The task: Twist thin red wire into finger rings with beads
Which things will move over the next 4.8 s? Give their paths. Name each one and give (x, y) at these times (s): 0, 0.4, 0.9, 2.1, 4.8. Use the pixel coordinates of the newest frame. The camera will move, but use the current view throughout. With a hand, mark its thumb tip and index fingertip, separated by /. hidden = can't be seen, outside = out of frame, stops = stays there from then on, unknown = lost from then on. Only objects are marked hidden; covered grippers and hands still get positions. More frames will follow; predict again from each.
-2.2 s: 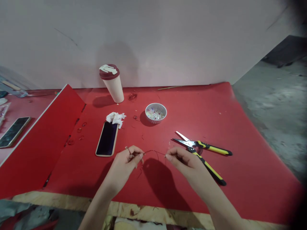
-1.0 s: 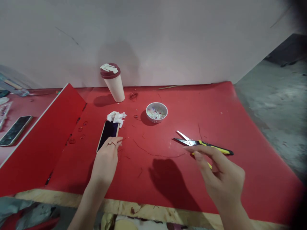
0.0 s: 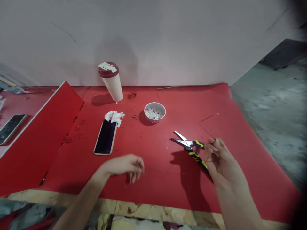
thin red wire: (207, 144) (216, 144) (199, 151) (162, 172) (162, 172)
crumpled white tissue: (114, 118) (114, 118) (114, 118) (145, 125) (165, 146)
left hand: (144, 166)/(143, 167) (141, 154)/(140, 163) (125, 173)/(128, 175) (136, 127)/(134, 127) (170, 147)/(164, 143)
right hand: (214, 141)/(216, 143) (217, 145)/(222, 141) (194, 145)/(194, 145) (185, 154)/(194, 143) unknown

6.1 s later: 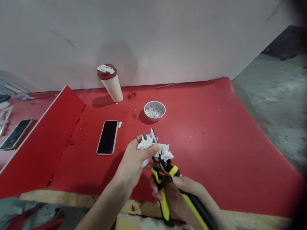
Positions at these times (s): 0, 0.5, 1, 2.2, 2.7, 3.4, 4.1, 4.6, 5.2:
yellow and black snips: (166, 172) (176, 181) (171, 176) (173, 181) (183, 168) (175, 177) (175, 183) (174, 182) (172, 181)
crumpled white tissue: (153, 147) (124, 132) (126, 140) (159, 176) (110, 139) (159, 155) (137, 139) (145, 145) (126, 105)
left hand: (163, 146)/(155, 142) (126, 126)/(124, 122) (132, 137)/(127, 130) (146, 173)/(162, 170) (115, 141)/(119, 136) (151, 155)/(165, 160) (129, 139)/(140, 135) (137, 152)/(150, 150) (126, 110)/(126, 98)
right hand: (175, 178)/(154, 171) (199, 201)/(152, 170) (170, 185)/(168, 154) (172, 186)/(166, 155) (178, 176)/(178, 149) (187, 189)/(161, 177) (197, 205)/(149, 172) unknown

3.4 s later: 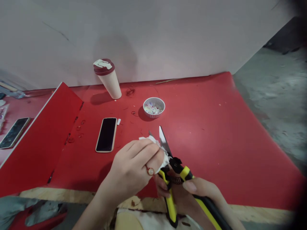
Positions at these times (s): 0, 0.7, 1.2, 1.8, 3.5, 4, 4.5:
yellow and black snips: (175, 174) (174, 180) (173, 179) (172, 179) (156, 152) (157, 162) (161, 158)
crumpled white tissue: (158, 152) (135, 136) (144, 142) (124, 102) (128, 104) stops
left hand: (151, 152)/(165, 157) (128, 137)/(139, 132) (135, 149)/(149, 147) (125, 107)/(124, 95) (142, 159)/(146, 167) (143, 167)/(146, 167) (147, 164)/(151, 171)
right hand: (187, 186)/(160, 174) (197, 202)/(148, 170) unknown

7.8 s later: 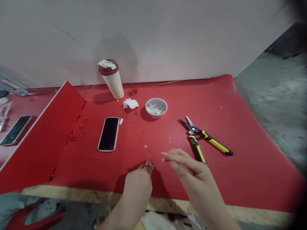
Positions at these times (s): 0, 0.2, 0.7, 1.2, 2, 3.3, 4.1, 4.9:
thin red wire: (153, 162) (155, 162) (159, 166) (160, 166) (159, 166) (151, 165) (152, 159) (149, 158)
left hand: (142, 170)/(149, 169) (144, 171)/(153, 170) (155, 185)/(163, 183) (149, 184)/(156, 185) (144, 182)/(153, 177) (138, 178)/(146, 174) (142, 171)/(147, 164) (140, 171)/(144, 165)
right hand: (168, 161)/(159, 157) (166, 165)/(157, 162) (162, 144)/(159, 148) (172, 138)/(170, 136) (177, 128)/(177, 125) (165, 140)/(160, 129) (159, 135)/(161, 123) (155, 140)/(165, 119)

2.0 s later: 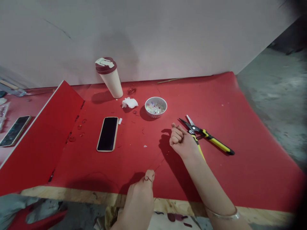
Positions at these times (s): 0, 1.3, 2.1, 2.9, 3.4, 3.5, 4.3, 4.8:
thin red wire: (158, 166) (151, 165) (151, 159) (148, 158) (152, 154) (152, 154) (149, 154) (149, 155)
left hand: (144, 182)/(153, 177) (138, 178)/(146, 174) (142, 171)/(147, 164) (140, 171)/(144, 165) (144, 166)/(148, 158) (144, 167)/(148, 158) (142, 165)/(144, 158) (142, 165)/(144, 160)
right hand: (178, 127)/(177, 124) (165, 140)/(159, 128) (159, 134)/(161, 122) (155, 139)/(165, 119) (156, 135)/(166, 115) (156, 134)/(167, 115) (163, 128)/(167, 116) (162, 127)/(165, 117)

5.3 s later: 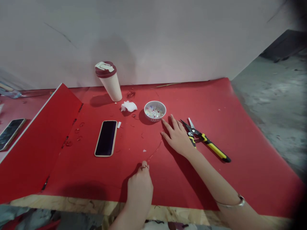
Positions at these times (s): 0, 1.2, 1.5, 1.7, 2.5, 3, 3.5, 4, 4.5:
left hand: (142, 170)/(143, 164) (146, 174)/(149, 172) (144, 173)/(148, 167) (144, 171)/(148, 164) (143, 168)/(146, 166) (144, 170)/(147, 164) (142, 170)/(145, 166) stops
right hand: (162, 131)/(163, 120) (166, 129)/(166, 119) (166, 129)/(165, 119) (165, 128)/(165, 119) (165, 127)/(164, 120) (164, 127)/(164, 121) (158, 144)/(165, 119) (156, 144)/(167, 119) (160, 147)/(157, 147)

